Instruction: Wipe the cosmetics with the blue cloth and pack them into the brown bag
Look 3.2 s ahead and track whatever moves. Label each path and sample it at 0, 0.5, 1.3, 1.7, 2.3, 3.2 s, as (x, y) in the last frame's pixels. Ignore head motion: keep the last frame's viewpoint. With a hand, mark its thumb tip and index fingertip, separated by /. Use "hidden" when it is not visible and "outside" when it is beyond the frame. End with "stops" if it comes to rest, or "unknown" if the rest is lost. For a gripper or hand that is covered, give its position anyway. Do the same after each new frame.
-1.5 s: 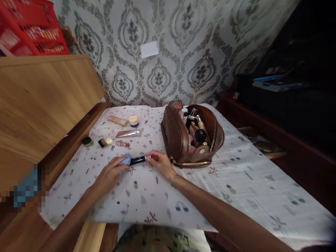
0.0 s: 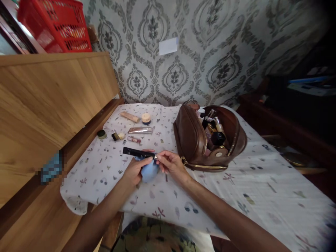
blue cloth: (149, 170) (129, 163) (139, 176) (137, 192) (135, 186) (133, 186)
black tube with silver cap: (140, 154) (147, 151) (154, 160) (149, 161) (147, 164) (144, 164)
left hand: (154, 158)/(151, 155) (132, 154)/(129, 152) (143, 171)/(144, 172) (136, 168)/(132, 173) (135, 168)/(128, 174) (134, 168)/(127, 172)
right hand: (156, 155)/(157, 160) (162, 152)/(161, 150) (167, 148)/(163, 151) (165, 152)/(158, 144) (166, 148)/(162, 156) (161, 151)/(165, 160)

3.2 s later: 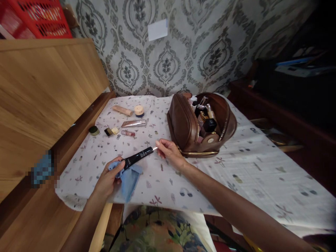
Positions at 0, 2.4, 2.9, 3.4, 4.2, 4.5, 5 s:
blue cloth: (128, 178) (188, 142) (183, 147) (188, 150) (160, 150) (136, 135) (133, 131)
black tube with silver cap: (139, 157) hidden (206, 114) hidden hidden hidden hidden
small pink lip gloss: (129, 133) (129, 133) (129, 133) (129, 133) (129, 133) (133, 136) (140, 142)
left hand: (128, 161)/(121, 166) (192, 137)/(182, 141) (186, 147)/(184, 146) (196, 149)/(191, 154) (164, 146)/(161, 149) (132, 141)/(138, 131) (132, 135)/(133, 129)

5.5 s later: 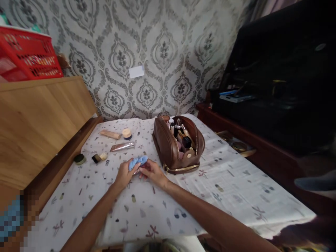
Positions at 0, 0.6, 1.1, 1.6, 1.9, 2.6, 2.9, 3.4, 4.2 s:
blue cloth: (138, 162) (131, 157) (135, 159) (131, 163) (136, 161) (168, 160) (170, 159) stops
small pink lip gloss: (136, 172) (141, 164) (140, 162) (140, 169) (143, 173) (202, 173) (219, 145) (178, 139) hidden
left hand: (139, 163)/(136, 169) (130, 156)/(131, 158) (134, 159)/(133, 165) (130, 157)/(128, 172) (136, 156)/(135, 162) (158, 161)/(181, 143) (160, 157)/(180, 144) (162, 155)/(179, 144) (160, 158)/(179, 143)
right hand: (138, 168)/(139, 166) (139, 167)/(141, 163) (141, 163)/(144, 163) (137, 173)/(139, 170) (144, 180)/(145, 175) (202, 175)/(203, 174) (216, 146)/(217, 130) (184, 136)/(185, 138) (178, 145)/(174, 145)

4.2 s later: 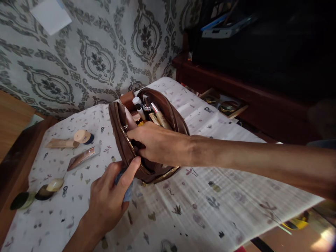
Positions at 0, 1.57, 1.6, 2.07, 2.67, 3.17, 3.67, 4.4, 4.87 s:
blue cloth: (126, 189) (120, 205) (121, 203) (117, 197) (107, 193) (85, 155) (88, 146) (86, 151) (85, 166)
beige and navy cosmetic jar: (83, 137) (83, 137) (83, 137) (83, 137) (83, 137) (83, 137) (86, 136) (86, 138) (88, 146)
left hand: (116, 185)/(137, 157) (109, 212)/(123, 178) (109, 212)/(123, 178) (109, 206)/(117, 177) (96, 194)/(105, 172) (75, 151)/(78, 141) (85, 134)/(79, 132) (82, 139)/(77, 133) (77, 153)/(76, 140)

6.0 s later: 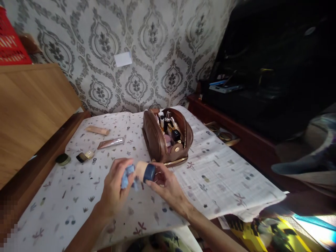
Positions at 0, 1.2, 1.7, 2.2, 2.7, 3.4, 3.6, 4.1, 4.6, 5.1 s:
blue cloth: (129, 176) (126, 171) (120, 181) (119, 182) (120, 181) (120, 181) (121, 180) (121, 178) (121, 177) (124, 175)
beige and navy cosmetic jar: (145, 172) (136, 163) (130, 164) (129, 164) (130, 163) (129, 163) (132, 164) (130, 164) (131, 164) (133, 166)
left hand: (135, 173)/(137, 160) (128, 166)/(128, 151) (119, 155)/(126, 162) (118, 155)/(124, 163) (120, 155)/(124, 164) (120, 156)/(124, 163) (122, 158)/(126, 163) (122, 157)/(125, 162) (122, 159)/(126, 160) (129, 167)/(127, 158)
right hand: (146, 182)/(148, 167) (134, 169)/(136, 160) (131, 171)/(127, 159) (128, 172)/(127, 157) (128, 171)/(137, 149) (129, 170)/(131, 155) (131, 166)/(132, 160) (128, 170)/(135, 153) (128, 170)/(133, 161) (135, 165)/(135, 161)

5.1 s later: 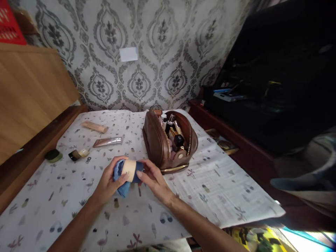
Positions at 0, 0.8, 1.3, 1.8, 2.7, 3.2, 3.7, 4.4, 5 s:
blue cloth: (122, 181) (157, 148) (155, 146) (149, 144) (145, 146) (146, 146) (153, 143) (160, 146) (159, 146)
beige and navy cosmetic jar: (133, 171) (207, 195) (216, 181) (194, 129) (174, 143) (174, 147) stops
left hand: (128, 172)/(127, 161) (172, 143)/(171, 148) (173, 145)/(172, 150) (165, 139)/(164, 146) (158, 139)/(157, 146) (160, 137)/(159, 146) (166, 128)/(167, 136) (166, 134)/(169, 141) (166, 133)/(169, 138)
right hand: (136, 172)/(135, 166) (216, 203)/(208, 178) (222, 185)/(217, 165) (197, 135)/(202, 121) (173, 148)/(172, 146) (171, 135)/(170, 138) (168, 137)/(162, 137) (165, 144)/(162, 137) (166, 138)/(168, 142)

